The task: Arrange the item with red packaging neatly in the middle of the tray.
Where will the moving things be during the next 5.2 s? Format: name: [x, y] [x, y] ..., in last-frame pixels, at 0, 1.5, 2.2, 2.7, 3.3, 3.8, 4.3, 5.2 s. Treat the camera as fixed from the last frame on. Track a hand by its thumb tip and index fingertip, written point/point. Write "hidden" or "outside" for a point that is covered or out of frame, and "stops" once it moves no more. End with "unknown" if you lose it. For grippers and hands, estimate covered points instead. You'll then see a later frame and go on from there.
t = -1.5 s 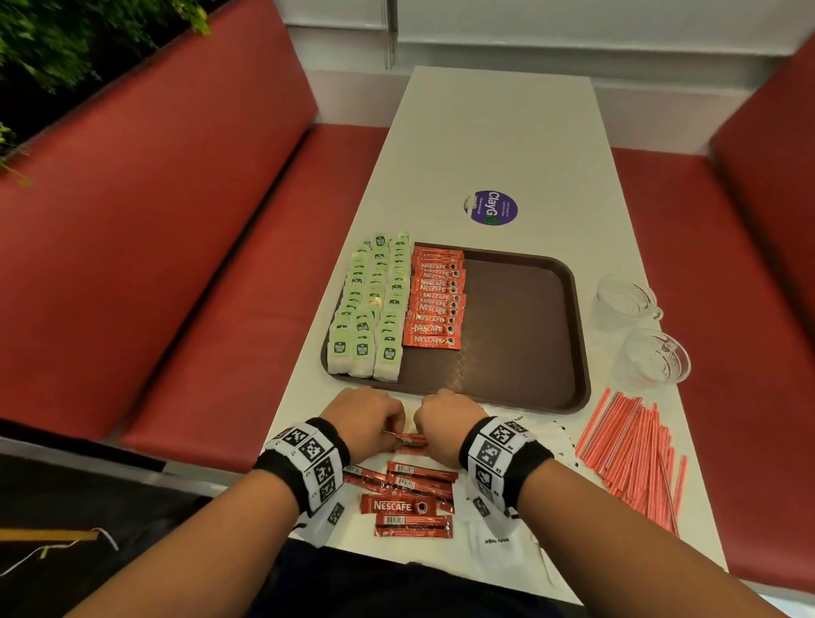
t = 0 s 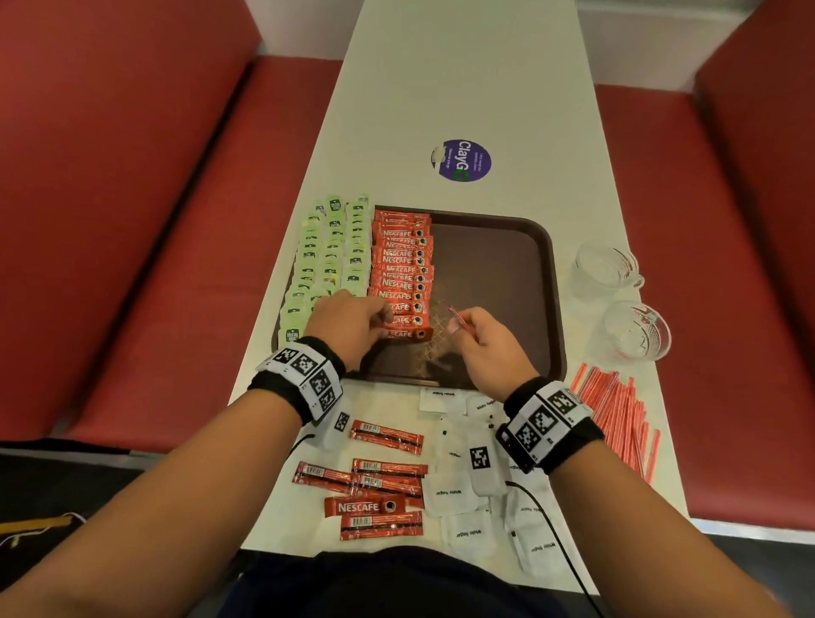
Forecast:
red Nescafe stick: [461, 321] [399, 349] [410, 342] [403, 342] stops
red Nescafe stick: [386, 437] [386, 437] [375, 433] [373, 419] [424, 379] [424, 391] [428, 356] [444, 329]
red Nescafe stick: [388, 468] [388, 468] [388, 468] [388, 468] [402, 469] [391, 436] [398, 372] [409, 352]
left hand: [388, 328]/[389, 325] [383, 338]/[376, 339] [399, 338]/[394, 333] [368, 355]/[364, 317] [391, 481]/[389, 449] [370, 441]/[368, 435] [392, 383]/[384, 372] [400, 348]/[395, 335]
right hand: [452, 320]/[450, 330] [413, 393]/[416, 372] [397, 435]/[393, 418] [398, 417]/[392, 416] [432, 391]/[419, 384] [411, 406]/[416, 406] [409, 370]/[414, 373] [462, 325]/[459, 350]

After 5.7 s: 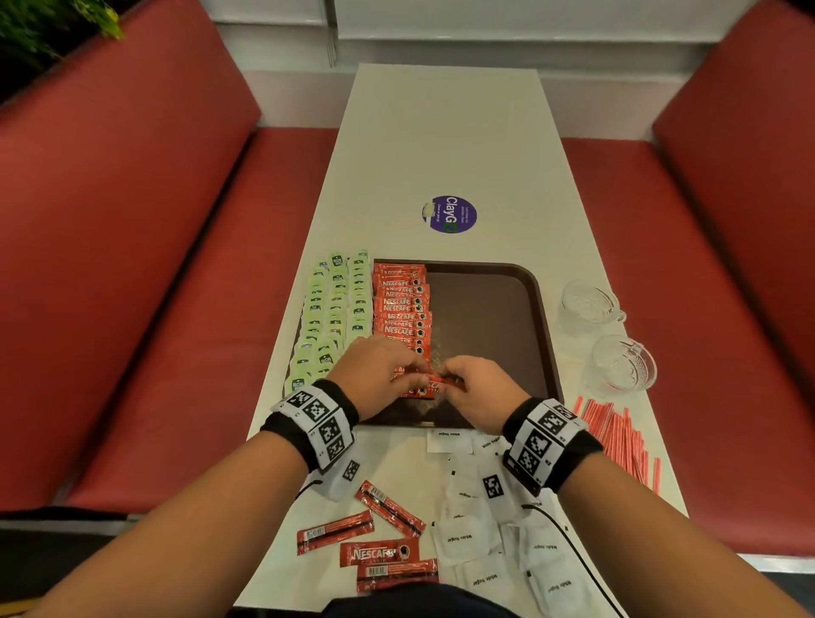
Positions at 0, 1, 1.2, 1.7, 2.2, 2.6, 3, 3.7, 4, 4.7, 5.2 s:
red Nescafe stick: [427, 378] [413, 399] [414, 402] [402, 406] [402, 406] [402, 406] hidden hidden hidden hidden hidden
red Nescafe stick: [335, 531] [335, 531] [335, 531] [336, 536] [369, 462] [392, 431] [415, 414] [415, 405] hidden hidden hidden
red Nescafe stick: [391, 508] [391, 508] [391, 508] [371, 497] [386, 431] [424, 416] [457, 387] [446, 396] [430, 402] [409, 409] [406, 416]
left hand: [430, 375]/[429, 371] [406, 396]/[403, 385] [405, 395]/[400, 385] [337, 540]/[338, 502] [353, 465]/[345, 465] [388, 426]/[386, 414] [402, 403]/[394, 398] [416, 386]/[404, 383] [433, 389]/[428, 389] [399, 400]/[393, 394] [379, 412]/[371, 416]
right hand: [438, 385]/[429, 385] [414, 459]/[416, 449] [394, 490]/[400, 469] [389, 504]/[392, 484] [385, 437]/[389, 438] [412, 423]/[420, 433] [452, 388]/[458, 390] [459, 393]/[461, 420] [444, 396]/[432, 389] [415, 475]/[419, 444] [394, 588]/[382, 518]

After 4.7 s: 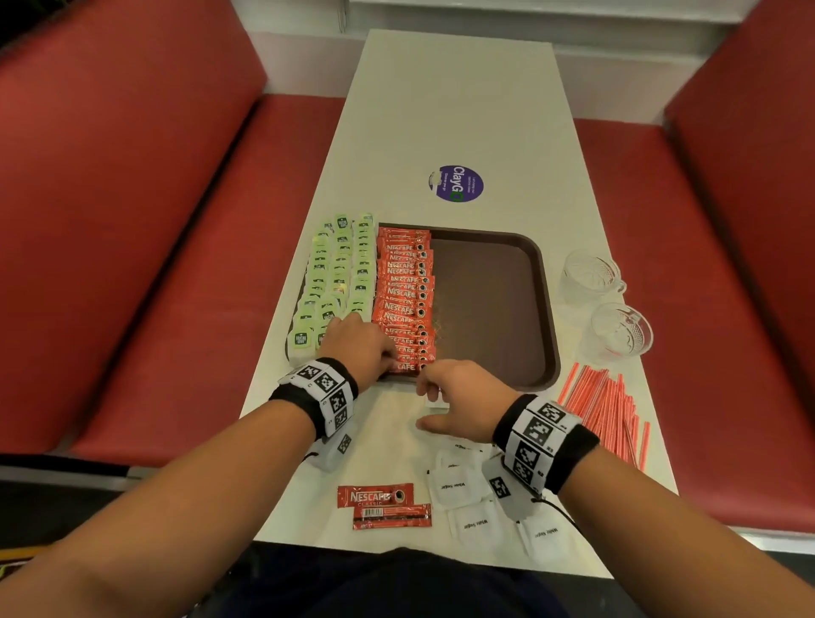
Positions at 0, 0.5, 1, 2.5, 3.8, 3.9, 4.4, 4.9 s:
red Nescafe stick: [374, 496] [374, 496] [350, 460] [415, 364] [412, 352] [412, 352] hidden hidden
red Nescafe stick: [392, 516] [389, 518] [370, 458] [430, 340] [410, 367] stops
left hand: [400, 357]/[394, 352] [381, 365]/[372, 369] [368, 411]/[356, 419] [407, 356]/[402, 344] [399, 354]/[395, 342] [398, 345]/[394, 332] [413, 338]/[410, 331] [449, 386]/[447, 386]
right hand: [414, 424]/[419, 396] [389, 527]/[379, 465] [388, 458]/[391, 458] [441, 351]/[437, 352] [442, 355]/[444, 365] [447, 348]/[449, 356] [463, 343]/[453, 339] [500, 394]/[493, 392]

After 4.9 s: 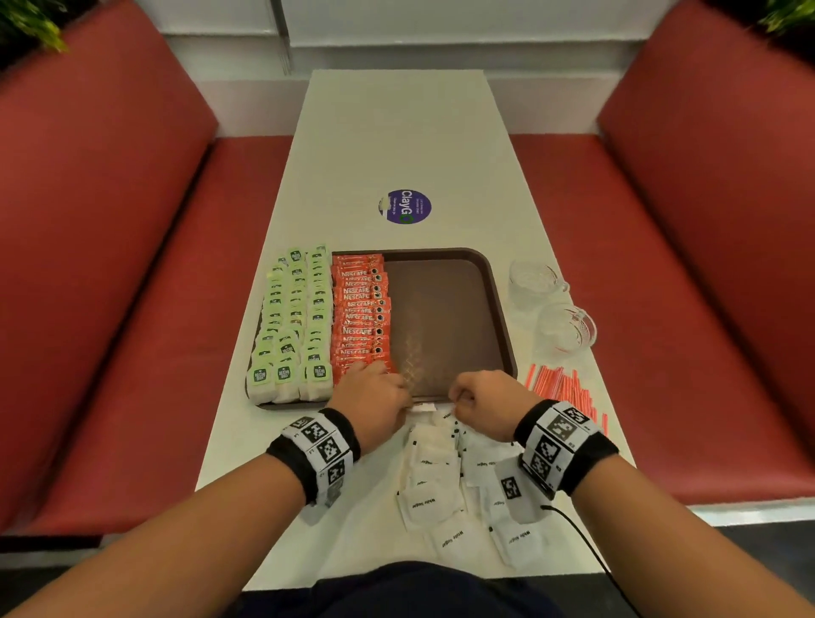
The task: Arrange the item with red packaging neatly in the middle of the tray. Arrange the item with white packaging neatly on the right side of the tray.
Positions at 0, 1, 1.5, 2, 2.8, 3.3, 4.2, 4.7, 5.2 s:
white sugar packet: [422, 410] [442, 431] [435, 363] [427, 323] [407, 261] [409, 252] stops
white sugar packet: hidden [483, 399] [470, 361] [456, 326] [444, 302] [442, 284] [407, 268] stops
left hand: [409, 403]/[410, 404] [442, 438]/[435, 430] [441, 376]/[435, 374] [420, 324]/[417, 321] [399, 261]/[390, 243] [439, 241]/[430, 253] [405, 261]/[391, 247] [471, 375]/[464, 377] [486, 431]/[465, 421]
right hand: [459, 405]/[454, 404] [465, 417]/[463, 398] [449, 364]/[451, 364] [437, 331]/[435, 330] [451, 296]/[452, 285] [450, 277]/[454, 274] [467, 376]/[470, 361] [482, 439]/[477, 403] [480, 442]/[479, 410]

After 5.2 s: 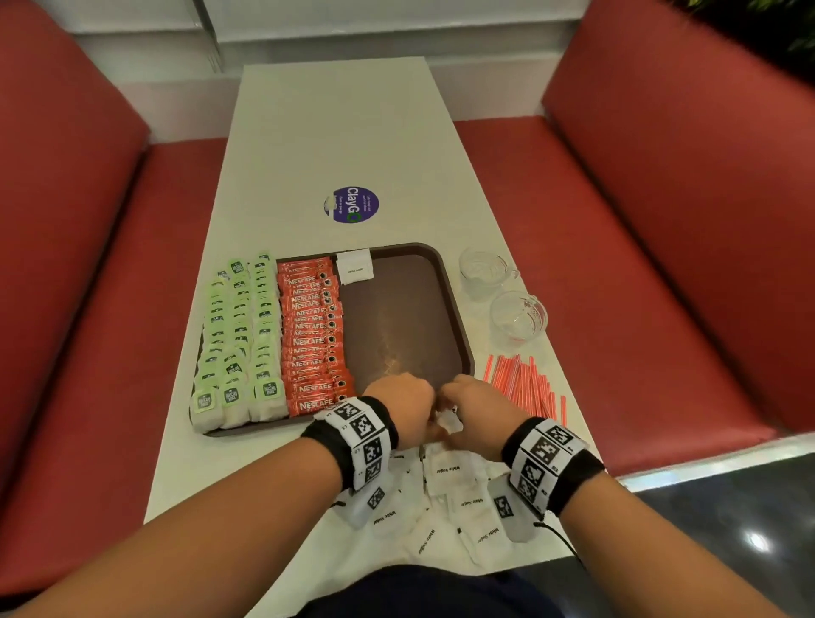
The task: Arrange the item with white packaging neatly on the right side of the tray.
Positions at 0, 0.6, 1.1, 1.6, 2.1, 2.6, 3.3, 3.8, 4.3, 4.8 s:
stack of white sugar packets: [447, 419] [431, 403] [408, 378] [397, 330] [393, 324] [390, 312] [409, 290] [409, 289] [407, 288] [396, 290]
white sugar packet: hidden hidden hidden hidden [385, 303] [376, 287] [355, 249] [357, 266] [361, 254] [361, 254]
white sugar packet: hidden hidden hidden hidden hidden hidden [407, 284] [408, 287] [404, 284] [391, 277]
left hand: [445, 431]/[424, 423] [421, 411]/[422, 389] [396, 393]/[398, 367] [395, 344]/[386, 327] [381, 316]/[376, 294] [382, 303]/[374, 290] [346, 254]/[345, 254] [353, 265]/[347, 258] [377, 251]/[370, 255] [388, 265]/[385, 265]
right hand: [441, 442]/[438, 410] [427, 417]/[432, 377] [433, 374]/[422, 369] [401, 332]/[392, 313] [405, 301]/[386, 307] [394, 288]/[381, 299] [417, 270]/[411, 274] [418, 273]/[412, 274] [411, 269]/[405, 272] [393, 279]/[395, 269]

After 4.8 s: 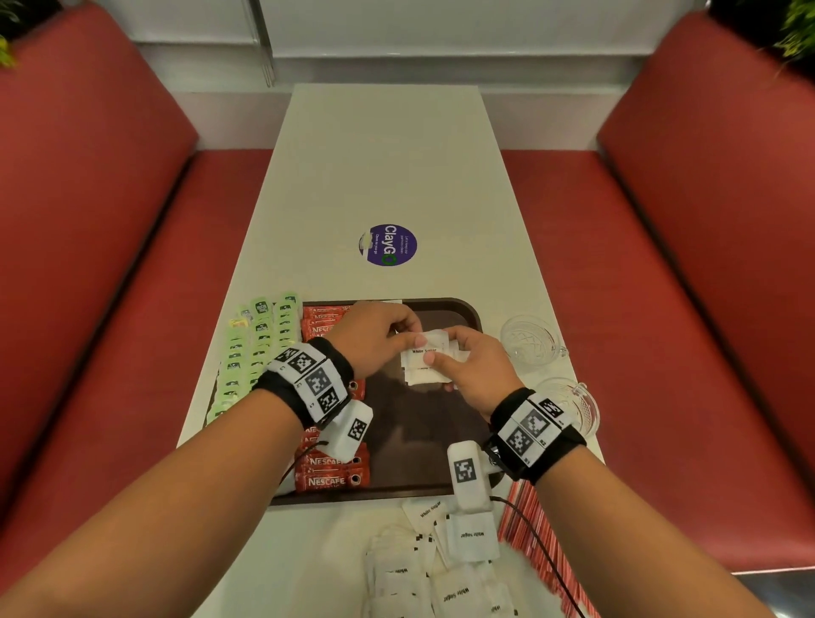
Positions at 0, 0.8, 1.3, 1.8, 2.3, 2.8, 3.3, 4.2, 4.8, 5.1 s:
stack of white sugar packets: [428, 367] [442, 362] [440, 361] [432, 363] [439, 357] [445, 357] [439, 353] [443, 356] [443, 354] [433, 357]
white sugar packet: [424, 349] [388, 337] [392, 337] stops
white sugar packet: hidden hidden [441, 352] [433, 344] [399, 307] [391, 345] stops
white sugar packet: hidden hidden hidden hidden hidden hidden [438, 345] [390, 334] [393, 354] [395, 354]
left hand: [422, 338]/[419, 337] [379, 326]/[376, 323] [386, 347]/[381, 330] [429, 342]/[426, 340] [391, 299]/[386, 302] [392, 341]/[383, 324] [414, 318]/[403, 322] [385, 318]/[384, 317] [384, 363]/[383, 343] [400, 347]/[392, 338]
right hand: [426, 354]/[430, 341] [440, 354]/[441, 336] [443, 342]/[440, 340] [427, 344]/[432, 343] [435, 356]/[435, 338] [442, 357]/[445, 339] [434, 345]/[437, 338] [444, 353]/[443, 337] [452, 356]/[446, 342] [442, 355]/[437, 343]

